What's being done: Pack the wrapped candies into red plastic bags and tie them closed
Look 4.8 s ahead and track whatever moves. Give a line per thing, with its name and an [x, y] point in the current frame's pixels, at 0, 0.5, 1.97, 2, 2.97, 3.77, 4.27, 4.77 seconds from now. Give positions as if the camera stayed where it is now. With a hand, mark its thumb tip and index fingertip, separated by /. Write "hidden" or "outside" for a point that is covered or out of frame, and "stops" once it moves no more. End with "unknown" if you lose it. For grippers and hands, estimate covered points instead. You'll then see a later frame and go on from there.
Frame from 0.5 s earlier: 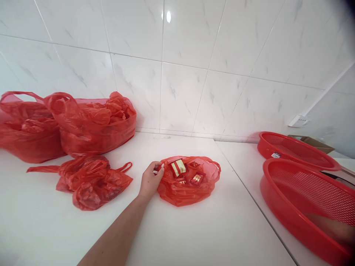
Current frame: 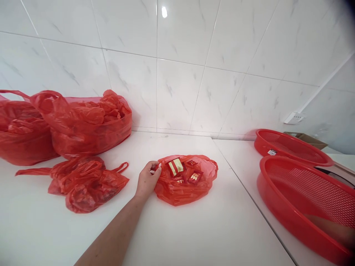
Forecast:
small red plastic bag: [185, 181] [185, 181] [185, 171] [185, 172] [187, 171] [185, 172] [184, 175] [187, 180]
left hand: [160, 168]/[160, 166] [160, 168]/[160, 166] [151, 163]/[149, 157] [151, 162]/[150, 156] [182, 182]/[172, 162] [172, 159]/[174, 156] [169, 157]/[171, 159] unknown

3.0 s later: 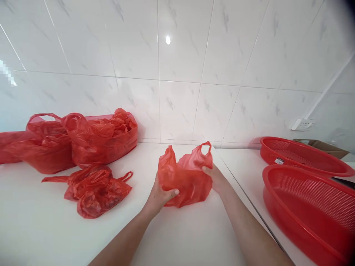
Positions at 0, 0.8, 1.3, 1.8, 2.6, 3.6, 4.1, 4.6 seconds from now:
small red plastic bag: [185, 180] [184, 182] [183, 185] [186, 190] [187, 194] [189, 190] [186, 178] [184, 183]
left hand: [179, 190]/[171, 171] [172, 168]/[175, 165] [169, 166]/[172, 168] unknown
right hand: [202, 168]/[195, 159] [197, 166]/[198, 170] [201, 163]/[196, 176] [184, 171]/[183, 177] [186, 175]/[185, 172] [195, 167]/[191, 166] [207, 169]/[203, 170] [194, 173]/[192, 176]

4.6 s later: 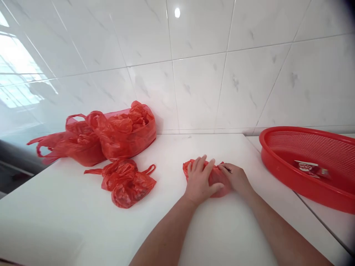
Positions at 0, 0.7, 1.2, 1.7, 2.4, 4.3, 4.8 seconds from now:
small red plastic bag: [210, 177] [168, 155] [159, 168] [159, 168] hidden hidden hidden
bunch of tied red bags: [127, 182] [127, 182] [127, 190] [125, 191] hidden hidden hidden
left hand: [217, 182]/[212, 161] [164, 153]/[164, 146] [141, 168]/[129, 156] [122, 184]/[123, 184] unknown

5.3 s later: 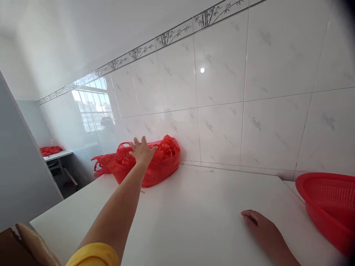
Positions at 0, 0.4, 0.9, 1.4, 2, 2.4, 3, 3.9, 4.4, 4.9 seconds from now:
large red bag of plastic bags: [160, 162] [163, 161] [170, 169] [170, 170] [169, 168] [169, 170] stops
small red plastic bag: hidden hidden hidden hidden [206, 180] [227, 225] [230, 229] [249, 226] [236, 216] outside
left hand: [156, 147]/[145, 138] [156, 162]/[150, 153] [167, 184]/[163, 169] [174, 188]/[167, 174] [175, 183]/[170, 170] [184, 192]/[179, 178] [211, 216]/[215, 218] [234, 246]/[232, 250] [207, 209]/[201, 194] [233, 249]/[246, 251]
right hand: [246, 218]/[242, 217] [246, 216]/[242, 218] [234, 214]/[228, 205] [187, 201]/[186, 184] [241, 232]/[240, 212] [273, 233]/[271, 226] [290, 237]/[285, 233] [260, 233]/[255, 224] [289, 244]/[288, 232] unknown

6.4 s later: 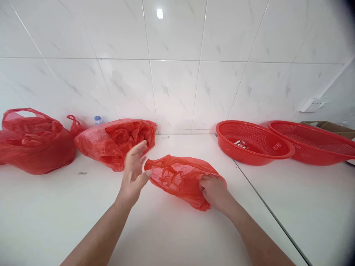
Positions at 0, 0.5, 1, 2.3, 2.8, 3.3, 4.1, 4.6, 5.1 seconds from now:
small red plastic bag: [185, 180] [182, 186] [184, 190] [179, 169] [176, 166] [176, 166] [177, 167] [178, 167] [178, 169]
red plastic colander: [254, 143] [254, 143] [254, 143] [255, 143] [279, 160] [299, 174] [300, 177] [295, 180] [289, 183]
handful of red and white candies: [241, 145] [241, 145] [241, 145] [241, 145] [241, 145] [241, 145] [279, 195] [275, 173] [271, 148]
left hand: [152, 170]/[144, 146] [173, 175]/[174, 178] [180, 187]/[192, 183] [155, 168]/[158, 162] [156, 168]/[157, 162] [155, 168]/[156, 162] [156, 170]/[156, 163] [156, 168]/[158, 163] [156, 170]/[159, 166]
right hand: [210, 190]/[204, 194] [200, 199]/[209, 203] [199, 198]/[193, 175] [256, 163]/[254, 158] [282, 203]/[270, 194] [307, 220]/[285, 208] [285, 205]/[292, 187] unknown

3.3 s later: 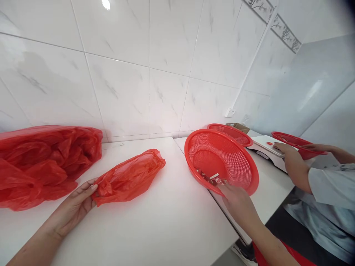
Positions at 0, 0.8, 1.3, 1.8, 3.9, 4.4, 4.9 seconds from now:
red plastic colander: [221, 163] [222, 164] [218, 167] [212, 171] [212, 171] [221, 173] [227, 175]
handful of red and white candies: [211, 178] [213, 180] [209, 165] [204, 147] [132, 180] stops
right hand: [226, 193]/[216, 189] [216, 187]/[220, 172] unknown

